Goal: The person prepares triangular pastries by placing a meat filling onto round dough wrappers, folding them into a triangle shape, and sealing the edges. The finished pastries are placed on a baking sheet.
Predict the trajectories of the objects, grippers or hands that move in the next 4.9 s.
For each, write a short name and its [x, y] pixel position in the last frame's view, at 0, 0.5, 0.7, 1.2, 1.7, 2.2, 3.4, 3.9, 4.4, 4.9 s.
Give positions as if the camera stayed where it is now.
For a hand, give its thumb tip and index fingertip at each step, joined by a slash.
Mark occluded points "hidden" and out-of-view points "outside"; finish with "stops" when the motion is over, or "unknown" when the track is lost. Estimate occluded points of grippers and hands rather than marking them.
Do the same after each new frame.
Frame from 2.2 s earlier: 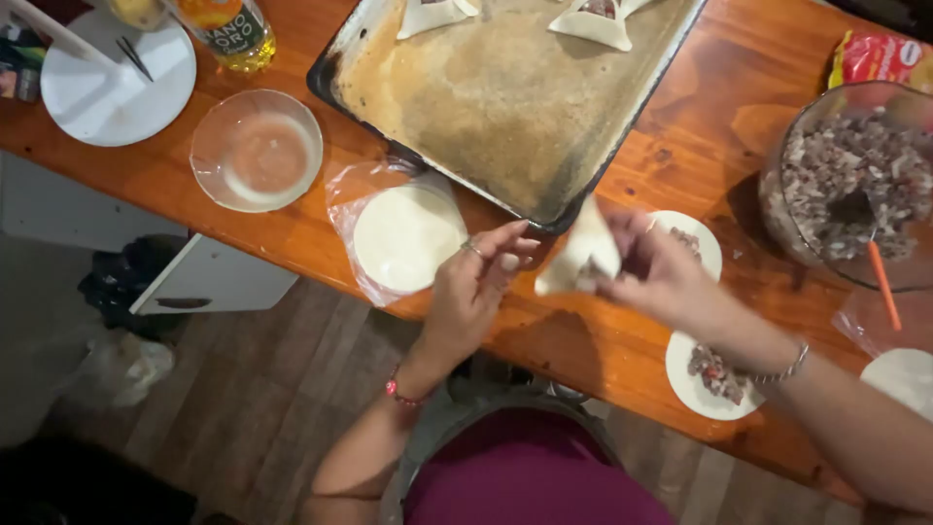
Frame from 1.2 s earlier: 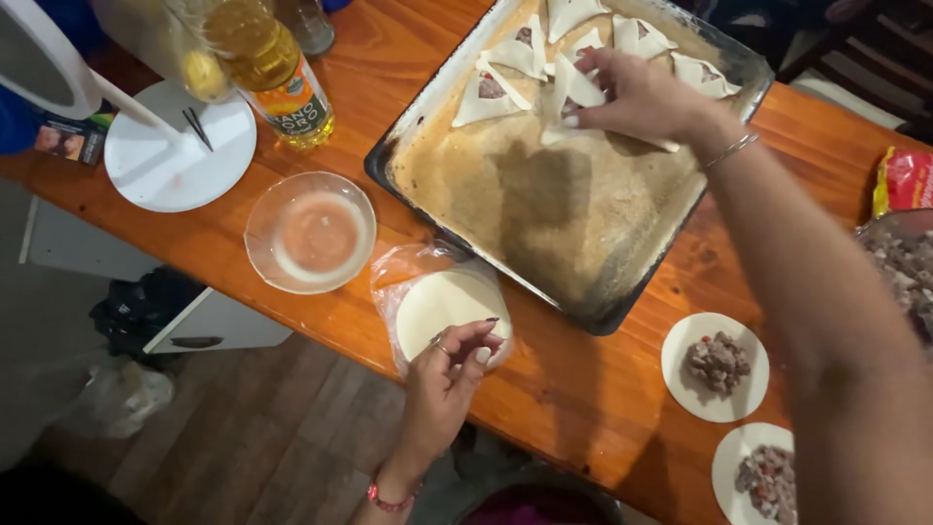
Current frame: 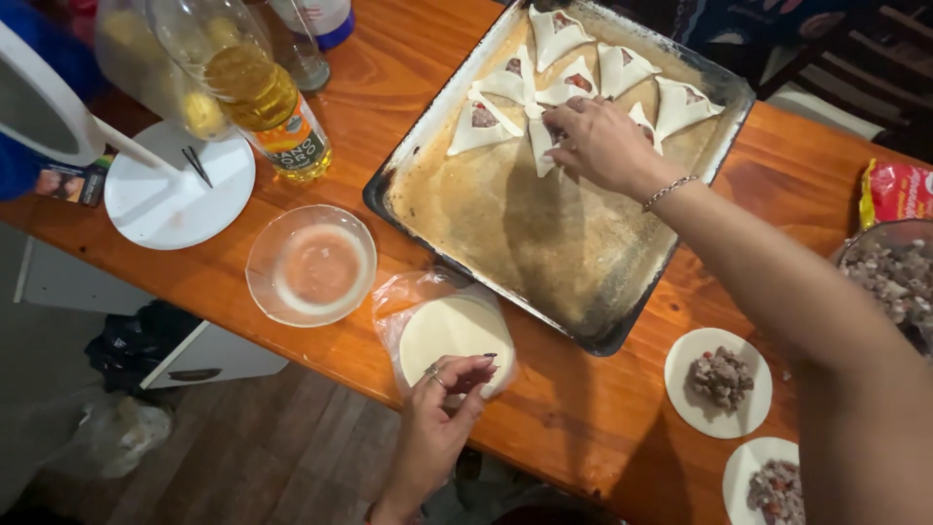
triangular meat pastry: [547, 141] [540, 141] [549, 141] [556, 162] stops
dough wrapper with meat filling: [717, 382] [717, 382] [717, 382] [717, 382] [717, 382] [717, 382] [720, 384] [714, 382] [721, 384] [673, 427]
left hand: [484, 385]/[492, 368] [493, 391]/[500, 374] [502, 394]/[511, 376] [610, 435]/[617, 416] [732, 491]/[744, 468] [724, 465]/[723, 445] [709, 350]/[689, 344] [700, 355]/[686, 347] [708, 374]/[691, 367] [658, 414]/[648, 404]
right hand: [544, 157]/[548, 122] [545, 149]/[533, 127] [552, 139]/[543, 113] outside outside outside [814, 514]/[823, 488] [769, 447]/[791, 415] [759, 406]/[785, 372] [720, 455]/[727, 423]

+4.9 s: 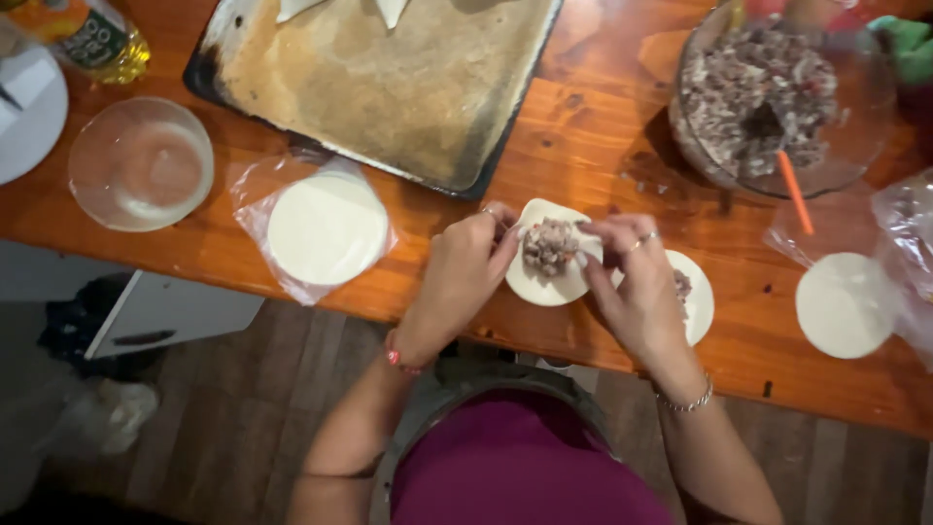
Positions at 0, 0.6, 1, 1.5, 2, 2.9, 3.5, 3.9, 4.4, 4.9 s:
dough wrapper with meat filling: [550, 251] [525, 259] [525, 271] [525, 271] [525, 271] [525, 271] [525, 271] [525, 271] [529, 263] [529, 264]
left hand: [518, 233]/[513, 229] [514, 292]/[495, 256] [514, 292]/[482, 238] [256, 234]/[215, 204] [137, 200]/[135, 187] [486, 330]/[477, 289] [495, 344]/[483, 240] [490, 341]/[478, 248] [520, 270]/[493, 197] [506, 228]/[490, 212]
right hand: [582, 259]/[580, 225] [552, 303]/[540, 260] [562, 279]/[535, 241] [306, 256]/[278, 219] [162, 189]/[134, 165] [560, 324]/[555, 294] [591, 290]/[575, 243] [591, 295]/[573, 253] [552, 234]/[536, 196] [526, 224]/[529, 208]

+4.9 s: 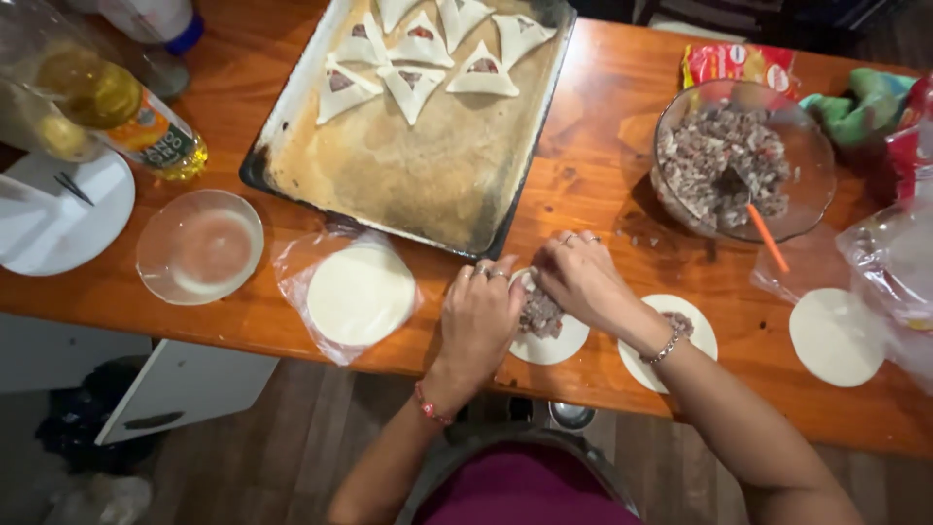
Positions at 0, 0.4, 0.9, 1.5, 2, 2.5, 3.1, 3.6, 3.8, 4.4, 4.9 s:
left hand: [526, 280]/[510, 268] [519, 290]/[505, 289] [507, 306]/[506, 288] [504, 316]/[496, 264] [505, 318]/[499, 268] [507, 314]/[499, 261] [522, 307]/[518, 259] [524, 285]/[529, 241] [516, 290]/[522, 250] [508, 305]/[524, 266] [511, 302]/[517, 262]
right hand: [540, 277]/[541, 263] [555, 281]/[552, 268] [568, 298]/[571, 288] [541, 300]/[529, 285] [525, 317]/[517, 277] [542, 331]/[536, 297] [541, 346]/[536, 310] [535, 355]/[532, 316] [539, 355]/[537, 314] [539, 351]/[534, 310] [575, 327]/[570, 292]

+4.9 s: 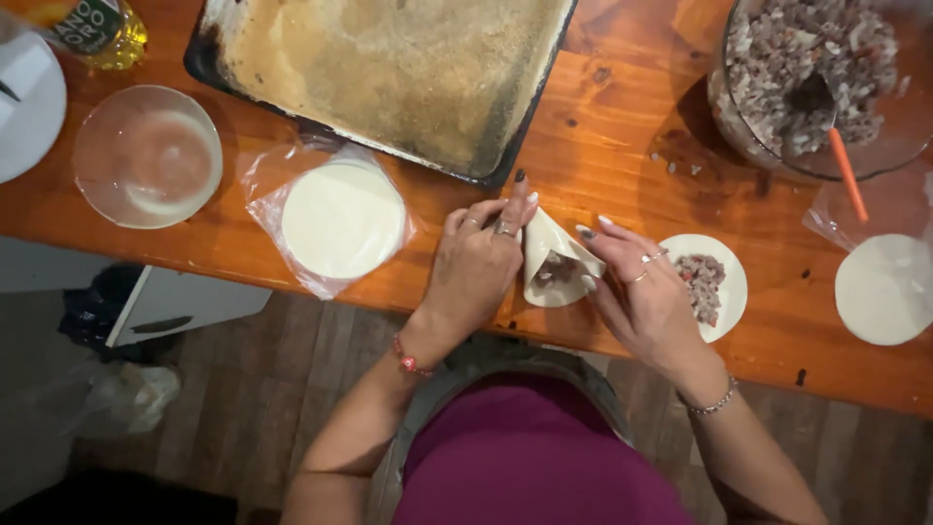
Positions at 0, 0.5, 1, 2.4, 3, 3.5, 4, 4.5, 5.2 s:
dough wrapper with meat filling: [557, 265] [554, 263] [553, 261] [548, 265] [550, 262] [548, 254] stops
left hand: [515, 240]/[526, 193] [547, 288]/[537, 235] [546, 311]/[529, 274] [540, 307]/[532, 292] [534, 296]/[527, 296] [530, 287]/[513, 281] [518, 284]/[493, 269] [515, 281]/[494, 269] [513, 259]/[515, 246]
right hand: [588, 277]/[586, 237] [568, 271]/[575, 241] [590, 285]/[587, 263] [577, 309]/[584, 315] [582, 292]/[587, 270] [581, 264]/[595, 255] [588, 273]/[596, 246] [586, 268]/[600, 239] [563, 278]/[564, 227]

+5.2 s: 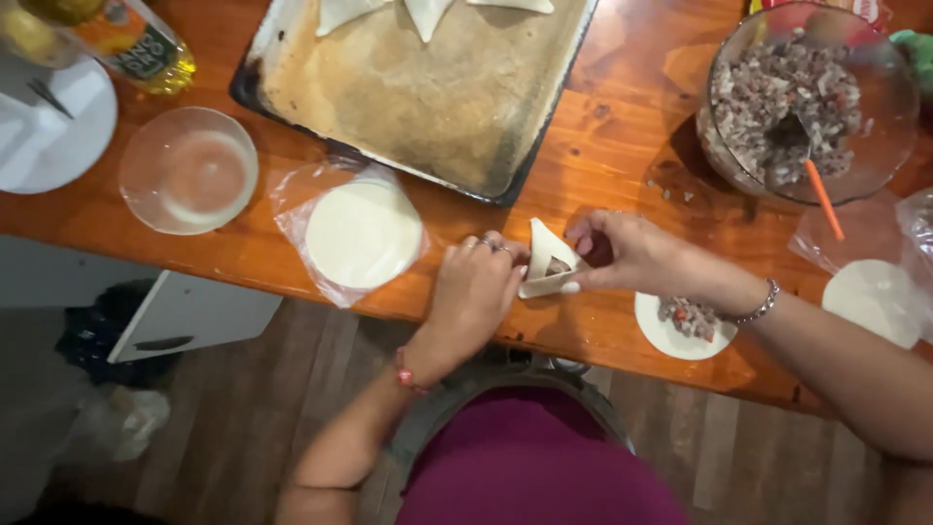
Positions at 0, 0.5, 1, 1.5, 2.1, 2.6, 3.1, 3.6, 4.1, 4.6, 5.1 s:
dough wrapper with meat filling: [553, 264] [559, 276] [530, 127] [517, 33] [522, 49] [518, 44] [527, 38] [528, 41] [517, 41] stops
left hand: [523, 272]/[525, 259] [528, 288]/[531, 280] [535, 143]/[519, 118] [553, 23]/[514, 26] [518, 27]/[505, 30] [518, 66]/[507, 19] [533, 50]/[514, 23] [521, 37]/[511, 20] [623, 103]/[620, 81] [682, 279]/[670, 261] [673, 290]/[655, 278]
right hand: [569, 291]/[570, 244] [558, 312]/[567, 259] [553, 191]/[578, 74] [630, 236]/[643, 180] [685, 252]/[685, 222] [693, 261]/[690, 237] [695, 268]/[692, 244] [731, 280]/[735, 256] [776, 305]/[771, 281] [735, 301]/[742, 297] [731, 323]/[744, 321]

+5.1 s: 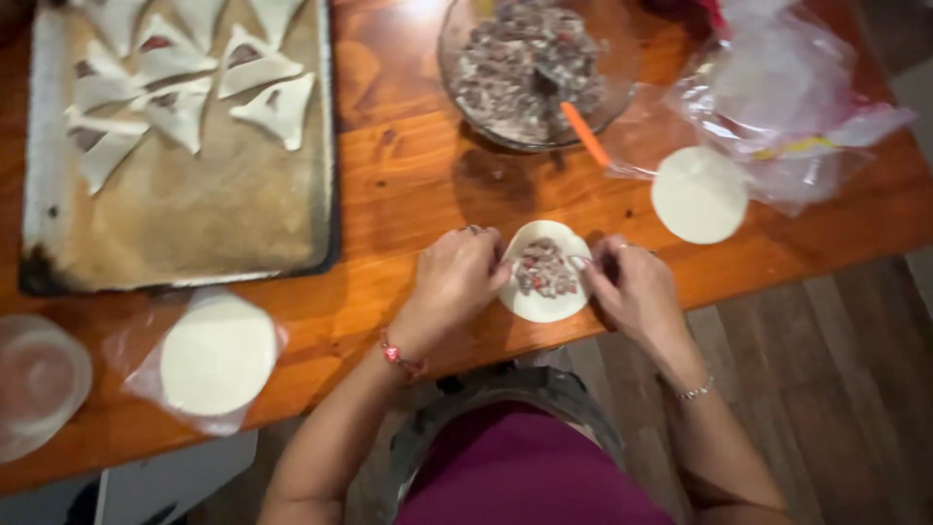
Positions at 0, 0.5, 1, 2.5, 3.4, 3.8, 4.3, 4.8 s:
dough wrapper with meat filling: [545, 271] [501, 266] [439, 282] stops
left hand: [513, 267]/[496, 262] [453, 266]/[446, 265] [377, 300]/[377, 285] [245, 365]/[240, 360] outside [334, 363]/[324, 339] [385, 319]/[382, 270] [398, 344]/[374, 306]
right hand: [582, 268]/[593, 260] [536, 257]/[539, 243] [473, 267]/[444, 247] [366, 343]/[353, 339] [73, 380]/[25, 384] [426, 226]/[380, 228] [479, 264]/[446, 248] [486, 265]/[464, 257]

